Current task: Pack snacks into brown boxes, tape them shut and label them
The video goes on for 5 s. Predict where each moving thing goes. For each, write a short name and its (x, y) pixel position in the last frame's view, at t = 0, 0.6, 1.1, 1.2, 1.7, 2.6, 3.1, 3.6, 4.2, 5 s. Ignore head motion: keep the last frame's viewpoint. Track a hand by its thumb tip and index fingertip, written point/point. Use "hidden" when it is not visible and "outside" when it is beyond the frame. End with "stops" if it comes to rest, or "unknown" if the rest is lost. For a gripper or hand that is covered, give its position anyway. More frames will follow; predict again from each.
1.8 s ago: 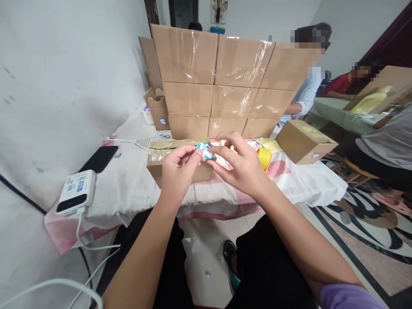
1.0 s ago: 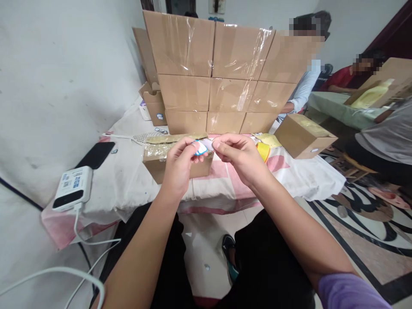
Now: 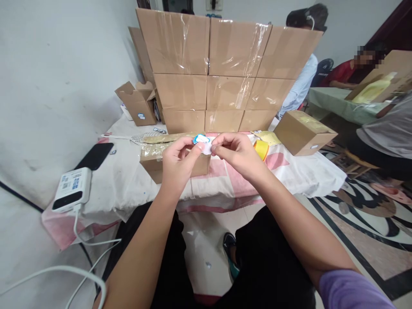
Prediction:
small blue-edged white label: (207, 148) (213, 152) (216, 152) (219, 151) (226, 134) (259, 117) (264, 118) (264, 117) (246, 123) (211, 154)
small clump of blue-edged labels: (201, 141) (206, 143) (209, 153) (211, 158) (217, 160) hidden hidden (234, 151) (236, 149) (240, 148)
left hand: (202, 144)/(202, 145) (205, 147)/(205, 151) (210, 155)/(211, 153) (212, 160)/(217, 155) (218, 161)/(222, 157) unknown
right hand: (210, 148)/(213, 153) (216, 148)/(226, 155) (216, 147)/(228, 152) (217, 144)/(231, 153) (227, 132)/(237, 144) (262, 118)/(262, 126) (267, 118)/(269, 126) (266, 118)/(266, 126) (248, 122)/(246, 126) (212, 156)/(213, 153)

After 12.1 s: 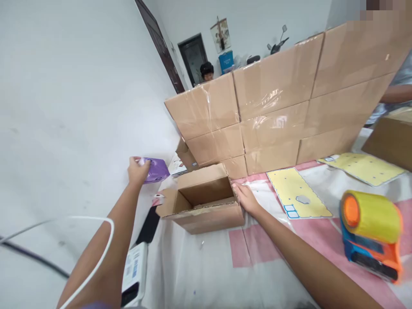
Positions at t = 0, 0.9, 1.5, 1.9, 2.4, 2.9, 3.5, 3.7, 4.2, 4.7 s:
brown cardboard box with taped flaps: (203, 204) (210, 209) (219, 214) (225, 242) (233, 267) (235, 251) (237, 262) (236, 270) (234, 277) (232, 270)
purple snack bag: (153, 170) (207, 200) (217, 204) (217, 204) hidden hidden hidden hidden hidden hidden
orange and blue tape dispenser with yellow roll: (371, 233) (371, 233) (371, 233) (371, 233) (371, 233) (371, 233) (363, 236) (368, 237) (363, 248) (344, 261)
left hand: (150, 162)/(141, 159) (205, 202)/(209, 185) (177, 205)/(170, 199) (183, 241)/(178, 222) (176, 231)/(188, 217) (209, 233)/(196, 214) (211, 236)/(215, 231) (240, 245)/(237, 237) (244, 258)/(243, 243) (253, 253)/(243, 232)
right hand: (232, 184)/(229, 192) (235, 184)/(230, 188) (246, 186)/(232, 186) (249, 218)/(246, 205) (258, 220)/(248, 214) (290, 206)/(277, 197) (362, 207)/(363, 208) (359, 217)/(353, 212) (355, 229)/(343, 216) (341, 235)/(327, 222)

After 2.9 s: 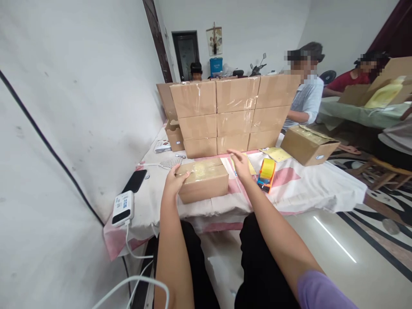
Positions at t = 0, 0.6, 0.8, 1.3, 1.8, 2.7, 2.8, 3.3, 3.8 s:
orange and blue tape dispenser with yellow roll: (267, 174) (263, 177) (264, 176) (260, 177) (247, 172) (246, 173) (251, 169) (250, 168) (254, 168)
left hand: (189, 172)/(181, 165) (191, 171)/(194, 169) (207, 172)/(205, 171) (208, 175)/(208, 173) (212, 174)/(209, 169) (243, 182)/(242, 188) (247, 185)/(245, 192) (246, 188)/(244, 194) (241, 198)/(240, 206)
right hand: (233, 154)/(228, 152) (265, 163)/(266, 164) (263, 167)/(262, 167) (258, 169)/(256, 166) (247, 161)/(246, 161) (257, 160)/(249, 169) (266, 156)/(258, 166) (264, 152)/(257, 162) (267, 152)/(261, 162)

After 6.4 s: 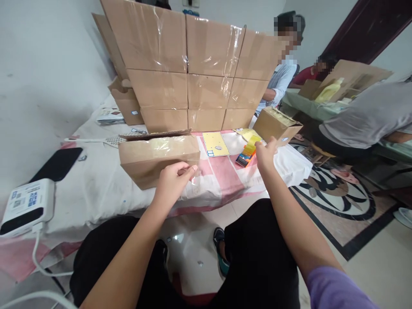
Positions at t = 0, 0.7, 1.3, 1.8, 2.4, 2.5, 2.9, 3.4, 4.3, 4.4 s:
brown cardboard box with taped flaps: (159, 159) (159, 159) (159, 159) (160, 162) (164, 159) (164, 159) (151, 166) (159, 165) (164, 160) (165, 159)
strip of clear tape: (195, 175) (178, 152) (133, 132) (138, 144) (155, 146) (158, 146) (156, 153) stops
left hand: (197, 167)/(193, 176) (138, 150)/(137, 146) (128, 150)/(131, 147) (128, 146)/(132, 147) (132, 153)/(132, 146) (131, 153)/(132, 147) (117, 153)/(118, 147) (126, 154)/(117, 148) unknown
right hand: (254, 142)/(259, 136) (216, 145)/(214, 148) (125, 117)/(132, 126) (144, 138)/(146, 141) (162, 132)/(177, 127) (175, 132)/(185, 132) (182, 176)/(185, 140) (215, 152)/(212, 146) (220, 152)/(217, 148) (219, 151)/(217, 148)

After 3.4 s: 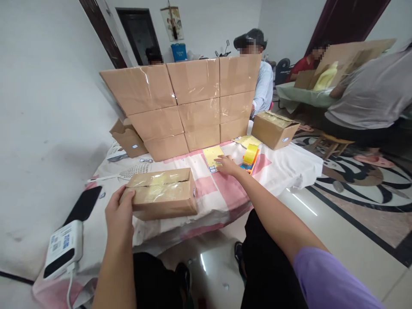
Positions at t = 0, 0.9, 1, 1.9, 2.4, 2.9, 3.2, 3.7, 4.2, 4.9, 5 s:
brown cardboard box with taped flaps: (162, 194) (165, 190) (166, 189) (169, 184) stops
small clump of blue-edged labels: (213, 163) (218, 162) (218, 162) (216, 157) (212, 176) (218, 181) (220, 180) (216, 181) (211, 181) stops
right hand: (216, 167)/(213, 161) (221, 165)/(218, 162) (220, 165)/(218, 161) (216, 156)/(216, 160) (208, 180)/(210, 183) (215, 188)/(218, 193) (217, 188)/(217, 191) (215, 188)/(216, 193) stops

